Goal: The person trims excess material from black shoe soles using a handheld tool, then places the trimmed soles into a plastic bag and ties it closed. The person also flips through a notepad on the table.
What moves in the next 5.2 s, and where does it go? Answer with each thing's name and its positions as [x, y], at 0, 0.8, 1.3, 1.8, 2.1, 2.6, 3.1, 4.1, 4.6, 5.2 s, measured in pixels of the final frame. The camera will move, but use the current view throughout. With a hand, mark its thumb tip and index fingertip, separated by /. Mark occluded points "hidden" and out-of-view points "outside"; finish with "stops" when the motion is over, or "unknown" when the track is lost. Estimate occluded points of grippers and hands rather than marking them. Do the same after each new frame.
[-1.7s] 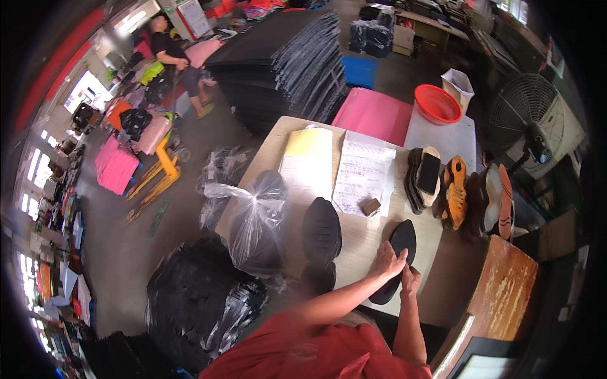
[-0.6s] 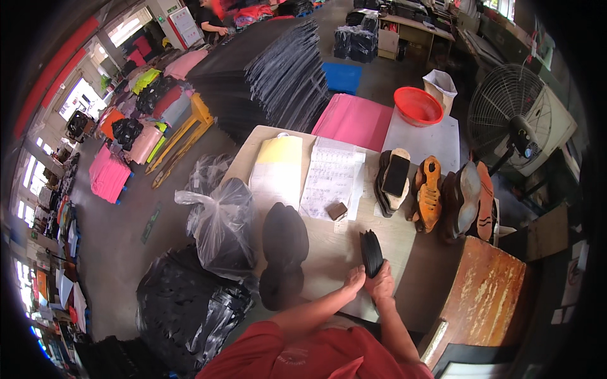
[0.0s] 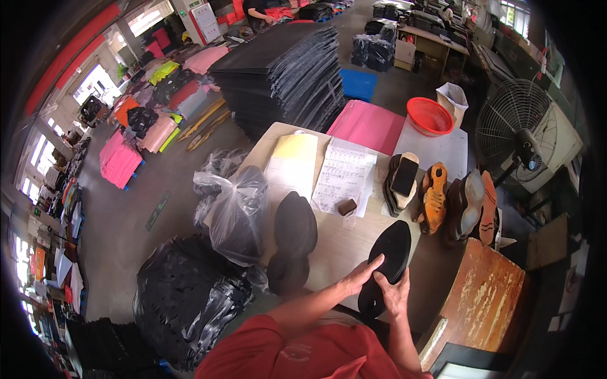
stack of black shoe soles: [388, 262] [397, 327] [417, 339] [441, 356] [448, 357] [457, 345] [458, 339] [459, 334] [460, 327] [457, 328]
left hand: [380, 256]/[391, 263] [396, 327]/[410, 320] [426, 323]/[427, 338] [472, 346]/[472, 319] [452, 357]/[463, 334] [464, 346]/[476, 323] [462, 333]/[476, 317] [455, 348]/[484, 331] [454, 345]/[483, 327] [455, 351]/[480, 331]
right hand: [378, 275]/[390, 263] [441, 316]/[442, 299] [402, 350]/[419, 342] [458, 363]/[456, 359] [444, 361]/[444, 354] [455, 352]/[453, 345] [445, 348]/[434, 349] [449, 368]/[443, 365] unknown

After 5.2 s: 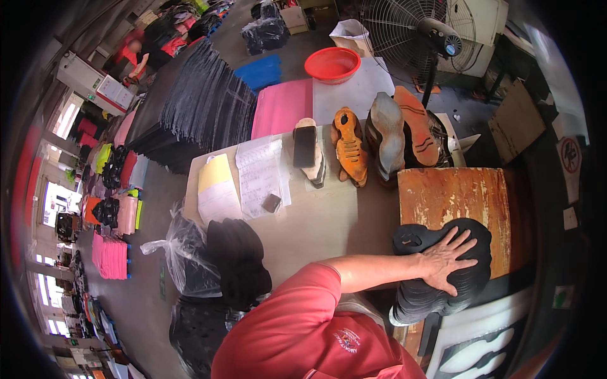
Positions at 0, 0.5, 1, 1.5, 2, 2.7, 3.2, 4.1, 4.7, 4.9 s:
green-handled air blow gun: hidden hidden hidden [468, 367] [454, 351] [456, 353] [439, 361] [427, 369] [423, 367] [420, 368]
left hand: [450, 296]/[474, 262] [452, 295]/[474, 261] [453, 295]/[475, 259] [448, 283]/[472, 239] [455, 249]/[469, 228] [450, 237]/[463, 213] [452, 243]/[464, 216] unknown
right hand: [513, 312]/[526, 304] [476, 328]/[487, 319] [517, 342]/[526, 331] [458, 362]/[463, 364] [450, 352]/[455, 353] [451, 352]/[455, 356] [440, 360]/[445, 363] [423, 368]/[430, 370] [419, 369]/[426, 372] [417, 370]/[425, 372]

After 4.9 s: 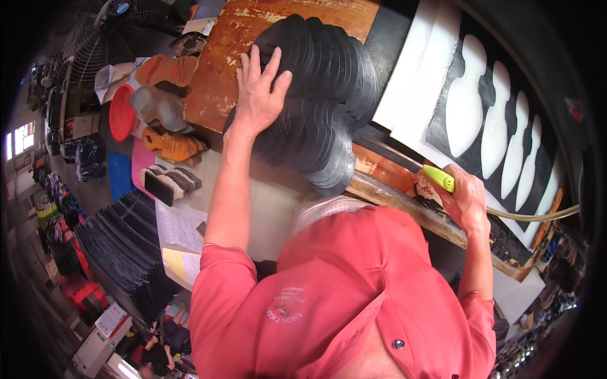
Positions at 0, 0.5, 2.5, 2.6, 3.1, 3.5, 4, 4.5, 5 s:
stack of black shoe soles: [309, 100] [306, 100] [304, 101] [304, 101] [298, 99] [296, 101] [299, 102] [300, 101] [305, 98]
green-handled air blow gun: [439, 177] [432, 170] [422, 190] [421, 189] [359, 145] [340, 102] [364, 129] [429, 101] [419, 161]
left hand: [293, 80]/[273, 49] [270, 74]/[260, 52] [256, 68]/[250, 48] [252, 66]/[249, 48] [214, 68]/[235, 46] [217, 68]/[234, 47] [221, 68]/[235, 47] [259, 69]/[246, 50] [263, 69]/[249, 51]
right hand: [440, 181]/[449, 175] [428, 180]/[437, 170] [435, 191]/[442, 181] [432, 194]/[438, 183] [384, 154]/[385, 138] [354, 109]/[368, 101] [384, 135]/[393, 126] [446, 112]/[456, 111] [447, 168]/[455, 162]

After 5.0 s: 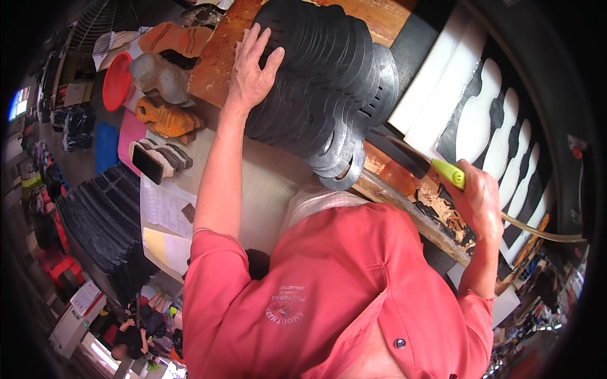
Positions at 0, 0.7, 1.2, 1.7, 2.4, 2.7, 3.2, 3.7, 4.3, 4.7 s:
stack of black shoe soles: [320, 88] [321, 80] [321, 78] [314, 56] [295, 28] [296, 65] [298, 78] [308, 60] [279, 71] [335, 184]
green-handled air blow gun: [449, 172] outside stops
left hand: [282, 51]/[269, 30] [290, 52]/[277, 30] [290, 50]/[280, 30] [308, 52]/[286, 26] [290, 70]/[278, 38] [304, 83]/[286, 44] [319, 95]/[293, 58] [333, 85]/[292, 54] [259, 95]/[263, 66] [299, 188]/[297, 95]
right hand: [451, 179]/[459, 174] [393, 151]/[398, 136] [385, 91]/[371, 95] [317, 48]/[315, 39] [351, 65]/[344, 38] [353, 42]/[360, 18] [347, 31]/[346, 30] [355, 85]/[354, 64] [317, 144]/[313, 78] [380, 218]/[351, 176]

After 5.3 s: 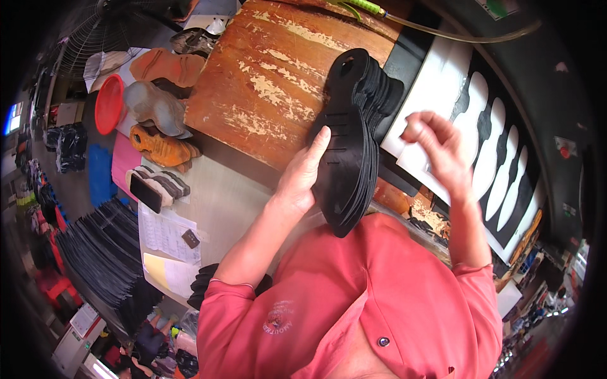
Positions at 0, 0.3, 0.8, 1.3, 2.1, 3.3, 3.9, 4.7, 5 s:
stack of black shoe soles: [356, 137] [369, 141] [360, 132] [353, 134] [334, 129] [318, 127] [313, 131] [331, 125] [330, 123]
green-handled air blow gun: [364, 5] [364, 5] hidden hidden hidden [380, 14] [412, 200] [437, 195] [442, 200]
left hand: [325, 129]/[343, 135] [351, 136]/[360, 133] [350, 152]/[310, 106] [329, 166]/[329, 121] [348, 197]/[339, 135] [339, 185]/[305, 110] [380, 192]/[389, 170] [302, 128]/[279, 86] [303, 127]/[284, 87]
right hand: [408, 128]/[403, 117] [358, 194]/[374, 147] [351, 186]/[357, 160] [368, 180]/[355, 166] [376, 180]/[382, 188] [376, 30]/[390, 26] [409, 216]/[405, 200] [435, 198]/[441, 191] [440, 201]/[445, 195]

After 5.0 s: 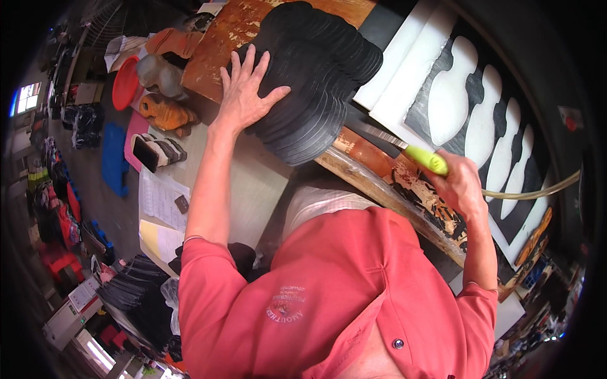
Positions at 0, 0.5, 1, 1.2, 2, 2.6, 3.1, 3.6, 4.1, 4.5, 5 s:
stack of black shoe soles: [305, 81] [303, 81] [304, 80] [301, 79] [302, 78] [305, 80] [302, 78] [304, 75] [297, 74] [297, 71] [292, 70]
green-handled air blow gun: [426, 159] [440, 164] [382, 123] [380, 79] [405, 124] [443, 157] [394, 151] [387, 73] [403, 111] [384, 77] [401, 80]
left hand: [283, 88]/[266, 52] [291, 92]/[267, 50] [256, 63]/[256, 50] [253, 64]/[255, 48] [254, 54]/[250, 35] [256, 55]/[250, 36] [253, 55]/[253, 35] [257, 59]/[256, 39] [256, 59]/[256, 41] [252, 67]/[257, 47] [254, 69]/[257, 49]
right hand: [427, 165]/[434, 161] [438, 170]/[447, 171] [386, 132]/[396, 128] [379, 94]/[390, 91] [405, 134]/[413, 129] [441, 166]/[448, 163] [400, 167]/[404, 153] [385, 85]/[396, 84] [398, 117]/[407, 114] [381, 87]/[390, 86] [394, 89]/[406, 85]

